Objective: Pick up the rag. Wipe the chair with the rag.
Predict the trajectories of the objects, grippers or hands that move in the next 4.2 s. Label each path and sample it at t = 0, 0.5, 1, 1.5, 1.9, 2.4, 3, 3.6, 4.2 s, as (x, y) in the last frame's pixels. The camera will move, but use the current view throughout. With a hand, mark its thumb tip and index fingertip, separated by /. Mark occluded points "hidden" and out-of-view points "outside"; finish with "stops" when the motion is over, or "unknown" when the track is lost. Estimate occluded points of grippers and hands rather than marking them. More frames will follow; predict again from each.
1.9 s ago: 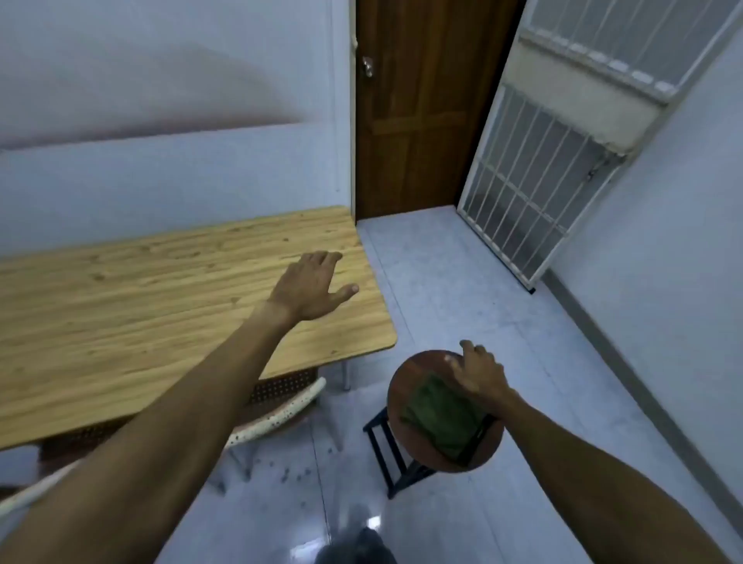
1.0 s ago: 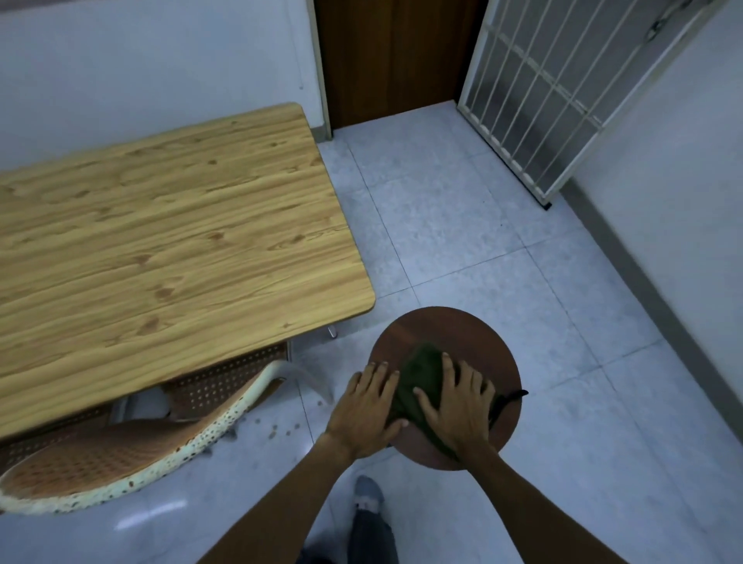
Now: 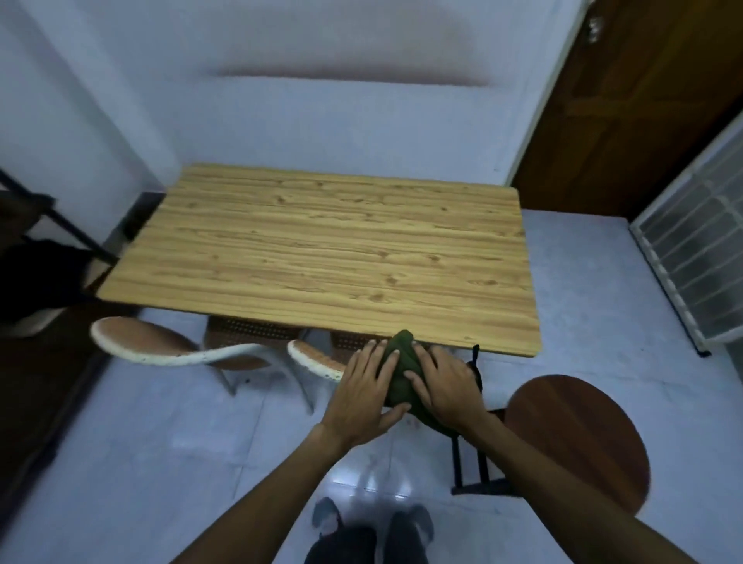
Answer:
dark green rag: (412, 378) (333, 379) (318, 373) (292, 368) (285, 366) (362, 380) (315, 359) (339, 371) (344, 374)
left hand: (410, 402)/(395, 354) (317, 407)/(302, 365) (299, 365)/(289, 333) (268, 351)/(260, 327) (267, 366)/(260, 336) (309, 389)/(296, 347) (265, 372)/(258, 333) (287, 389)/(283, 346) (290, 390)/(283, 346)
right hand: (408, 366)/(419, 348) (335, 390)/(341, 360) (312, 374)/(326, 350) (278, 346)/(293, 338) (276, 356)/(279, 334) (365, 403)/(366, 368) (285, 381)/(287, 349) (347, 401)/(321, 363) (342, 406)/(321, 364)

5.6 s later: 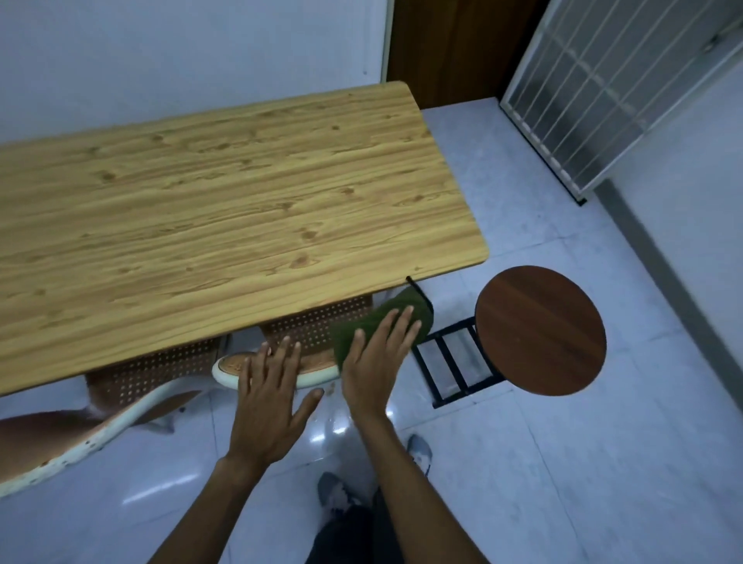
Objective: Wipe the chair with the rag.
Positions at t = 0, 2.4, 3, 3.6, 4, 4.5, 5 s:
dark green rag: (378, 326) (326, 339) (290, 352) (332, 358) (319, 344) (351, 353) (355, 351)
left hand: (318, 389)/(297, 346) (315, 370)/(258, 343) (316, 374)/(259, 350) (310, 380)/(261, 351) (317, 373)/(261, 351) (308, 369)/(265, 352) (343, 324)/(329, 331)
right hand: (362, 328)/(394, 311) (309, 338)/(320, 331) (270, 338)/(278, 352) (305, 359)/(304, 351) (298, 340)/(311, 340) (346, 364)/(337, 336) (366, 345)/(399, 340)

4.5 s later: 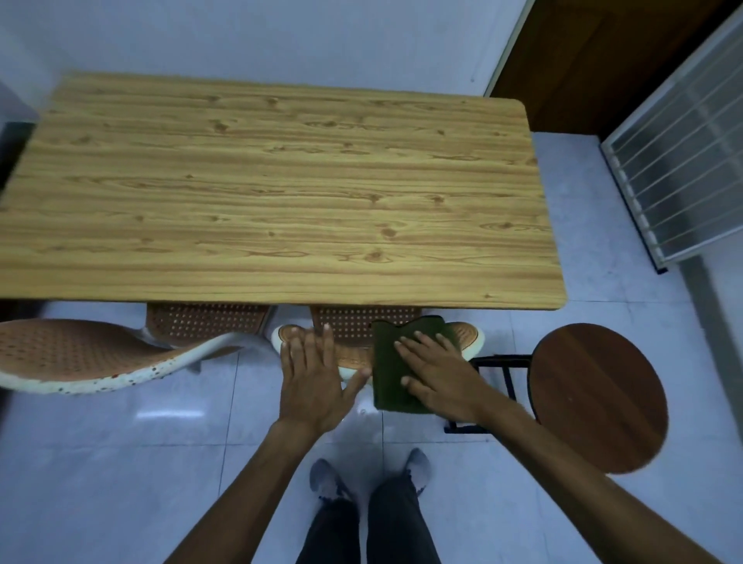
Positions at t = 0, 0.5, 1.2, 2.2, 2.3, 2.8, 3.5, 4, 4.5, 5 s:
dark green rag: (409, 364) (412, 363) (283, 374) (132, 355) (124, 362) (6, 354) (116, 370) (8, 366) (116, 363) (191, 333)
left hand: (366, 368)/(324, 336) (408, 333)/(389, 335) (260, 341)/(247, 337) (104, 365)/(91, 357) (93, 367)/(83, 354) outside outside outside outside (28, 391)/(28, 349)
right hand: (403, 374)/(397, 342) (429, 362)/(458, 366) (309, 352)/(317, 347) (142, 417)/(136, 366) (135, 405)/(125, 360) outside/(11, 351) (115, 394)/(125, 350) outside/(13, 348) (79, 375)/(123, 346) (202, 318)/(201, 333)

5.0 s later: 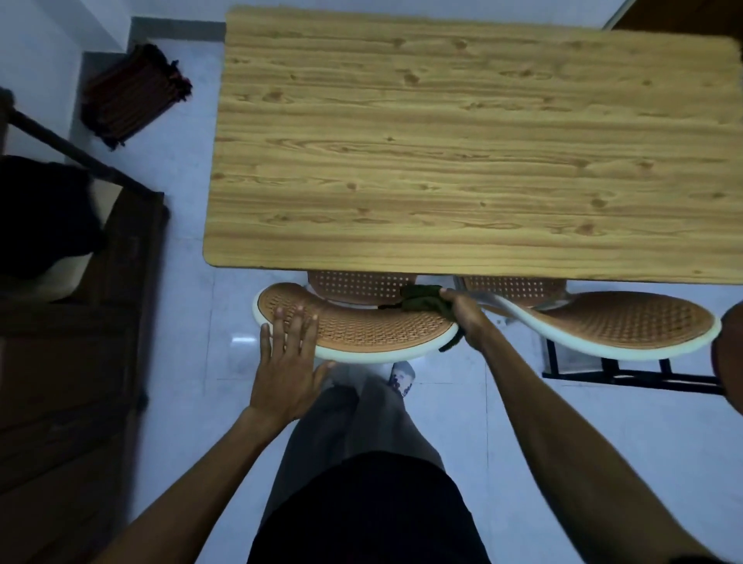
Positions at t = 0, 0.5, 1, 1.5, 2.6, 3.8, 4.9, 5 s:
dark green rag: (430, 305) (430, 338) (442, 309) (442, 328) (252, 301) (241, 298) (311, 330) (372, 338)
left hand: (331, 360)/(311, 321) (329, 363)/(312, 325) (331, 360)/(314, 323) (331, 361)/(313, 322) (242, 363)/(222, 331) (269, 382)/(260, 343) (257, 394)/(246, 348) (269, 384)/(259, 335)
right hand: (444, 292)/(434, 305) (392, 351)/(416, 332) (446, 307)/(437, 298) (419, 338)/(435, 315) (241, 297)/(253, 292) (232, 302)/(236, 292) (318, 347)/(320, 320) (381, 354)/(381, 328)

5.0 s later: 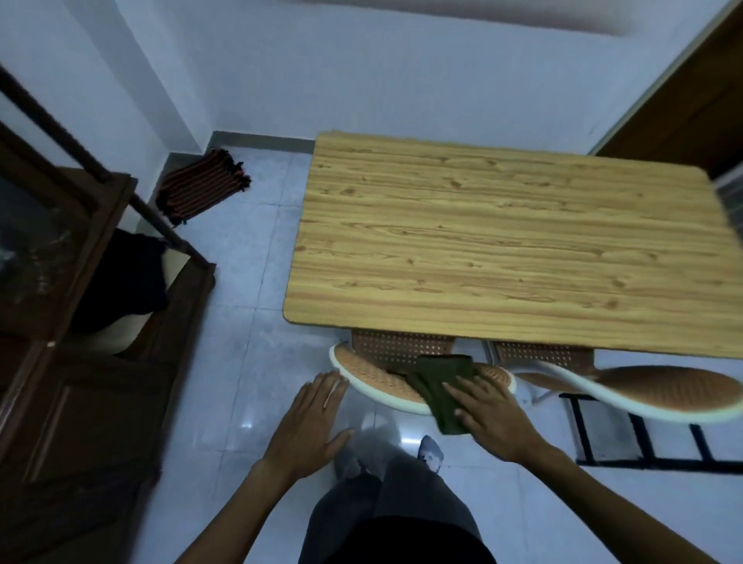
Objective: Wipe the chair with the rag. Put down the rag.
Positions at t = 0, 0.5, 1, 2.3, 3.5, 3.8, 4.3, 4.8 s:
dark green rag: (445, 388) (412, 378) (460, 346) (385, 354) (478, 348) (539, 410) (739, 483) outside
left hand: (351, 429)/(341, 382) (372, 417)/(353, 369) (380, 406)/(359, 361) (382, 403)/(360, 358) (465, 316)/(468, 318) (540, 376)/(533, 379) outside/(725, 429) outside
right hand: (459, 401)/(449, 382) (413, 392)/(396, 381) (443, 367)/(446, 367) (385, 341)/(385, 339) (531, 332)/(513, 341) (610, 432)/(595, 445) outside outside

